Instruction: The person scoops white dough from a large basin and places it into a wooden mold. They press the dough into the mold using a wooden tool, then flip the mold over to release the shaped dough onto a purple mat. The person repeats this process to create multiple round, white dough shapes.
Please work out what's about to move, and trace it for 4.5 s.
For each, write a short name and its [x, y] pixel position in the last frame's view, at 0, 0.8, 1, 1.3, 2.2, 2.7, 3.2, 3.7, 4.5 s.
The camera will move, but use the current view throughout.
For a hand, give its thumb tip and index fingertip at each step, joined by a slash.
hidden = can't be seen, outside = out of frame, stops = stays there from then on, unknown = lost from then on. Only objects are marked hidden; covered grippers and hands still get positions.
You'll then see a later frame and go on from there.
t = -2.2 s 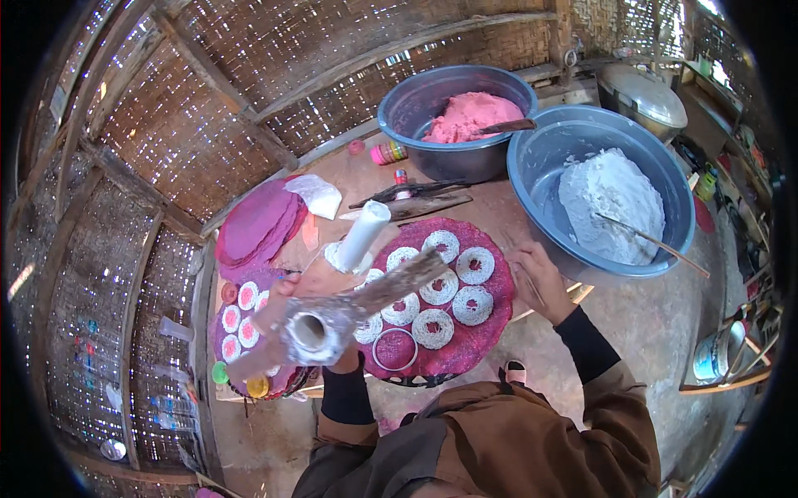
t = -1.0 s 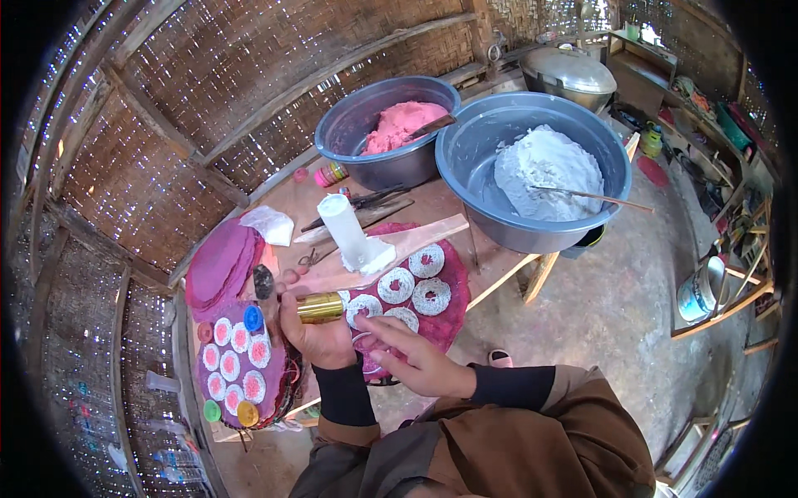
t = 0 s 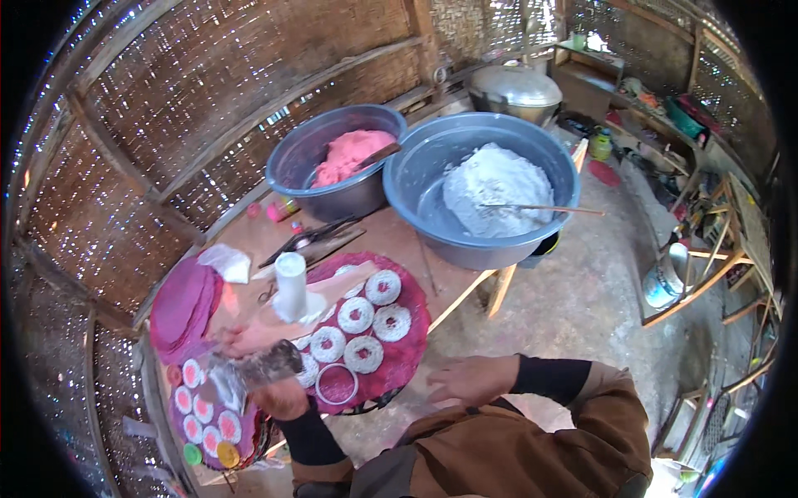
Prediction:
wooden dough mold with brass cylinder: [243, 375] [277, 387] [289, 397] [283, 389] [331, 294] [321, 292] [283, 294] [211, 309] [302, 376]
pale wooden plunger with white piston: [297, 309] [267, 310] [280, 323] [277, 322] [291, 264] [280, 267] [251, 276] [280, 294] [346, 296]
light wooden spatula: [542, 208] [488, 129] [470, 136] [471, 143] [450, 202] [359, 282] [346, 284] [527, 197] [516, 226]
scoop of white dough: hidden hidden hidden hidden [412, 208] [328, 284] [297, 283] [201, 309] [311, 372]
left hand: [241, 371]/[230, 344] [269, 356]/[234, 362] [279, 360]/[242, 370] [273, 357]/[238, 369] [285, 261]/[303, 261] [321, 279]/[293, 262] [284, 285]/[256, 281] [232, 308]/[220, 297] [330, 368]/[308, 356]
right hand: [439, 403]/[427, 395] [479, 150]/[483, 152] [468, 160]/[472, 160] [471, 172]/[473, 171] [484, 203]/[483, 216] [379, 295]/[359, 278] [373, 295]/[369, 285] [507, 191]/[505, 183] [350, 329]/[338, 285]

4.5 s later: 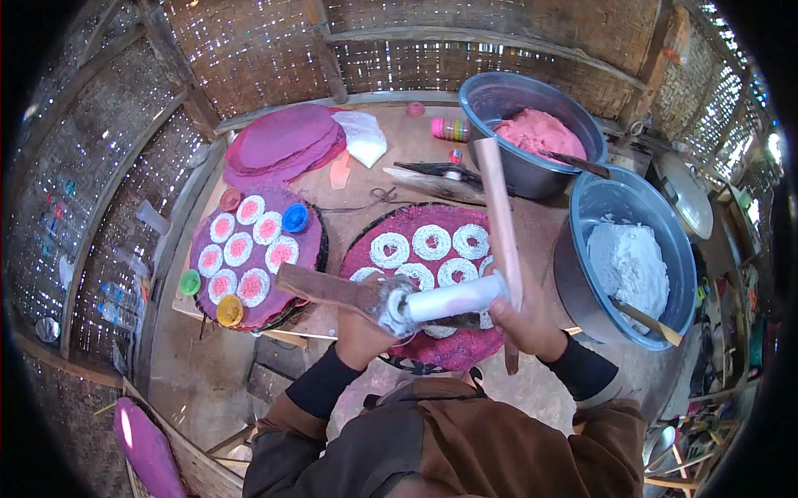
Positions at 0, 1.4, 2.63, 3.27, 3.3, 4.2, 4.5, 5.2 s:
wooden dough mold with brass cylinder: [384, 304] [356, 315] [364, 324] hidden hidden [324, 291] [340, 242] [370, 159]
pale wooden plunger with white piston: [501, 271] [370, 296] [377, 306] [351, 274] [350, 275] [339, 267] [333, 279] [365, 142]
thin white plastic ring: [393, 327] [393, 327] [393, 327] [389, 331] [389, 331] [392, 325] [513, 254] hidden
left hand: [417, 316]/[407, 290] [279, 267]/[293, 280] [292, 278]/[301, 294] [383, 306]/[373, 275] [381, 307]/[370, 276] [370, 292]/[359, 270] [357, 296]/[350, 278] [380, 171]/[375, 166]
right hand: [489, 307]/[493, 252] [419, 300]/[442, 328] [423, 310]/[468, 327] [407, 324]/[389, 302] [400, 330]/[379, 306] [395, 351]/[390, 298] [495, 271]/[524, 235] [487, 208]/[495, 178]

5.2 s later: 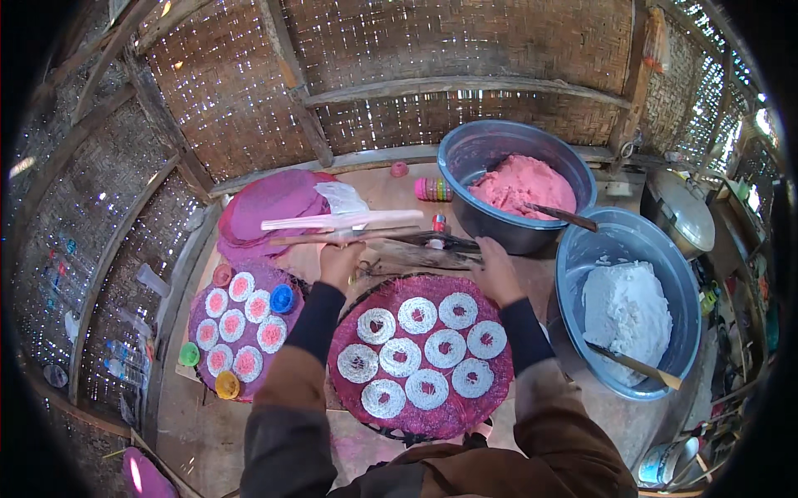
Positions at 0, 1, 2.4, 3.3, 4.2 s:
wooden dough mold with brass cylinder: [352, 237] [346, 254] stops
pale wooden plunger with white piston: [345, 220] [340, 242] stops
dark wooden dough mold: [436, 242] [377, 330] [399, 373] [396, 353] [405, 334]
weathered wooden plunger with white piston: [426, 256] [410, 319] [420, 359] [414, 336] [420, 317]
left hand: [364, 247]/[358, 241] [276, 272]/[319, 238] [307, 319]/[334, 338] [301, 294]/[327, 312] [314, 276]/[340, 291]
right hand: [475, 273]/[482, 241] [459, 355]/[437, 348] [460, 360]/[455, 376] [448, 333]/[446, 362] [454, 316]/[464, 346]

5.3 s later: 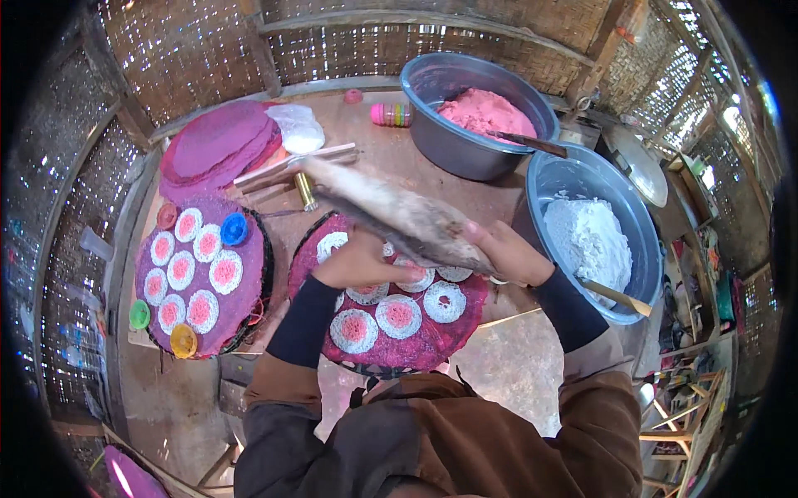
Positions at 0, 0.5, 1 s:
dark wooden dough mold: [397, 240] [431, 278] [440, 308]
weathered wooden plunger with white piston: [405, 215] [485, 251] [593, 288]
left hand: [409, 255]/[406, 196] [438, 278]/[441, 247] [444, 350]/[455, 329]
right hand: [460, 229]/[458, 254] [482, 164]/[484, 153] [575, 286]/[594, 243]

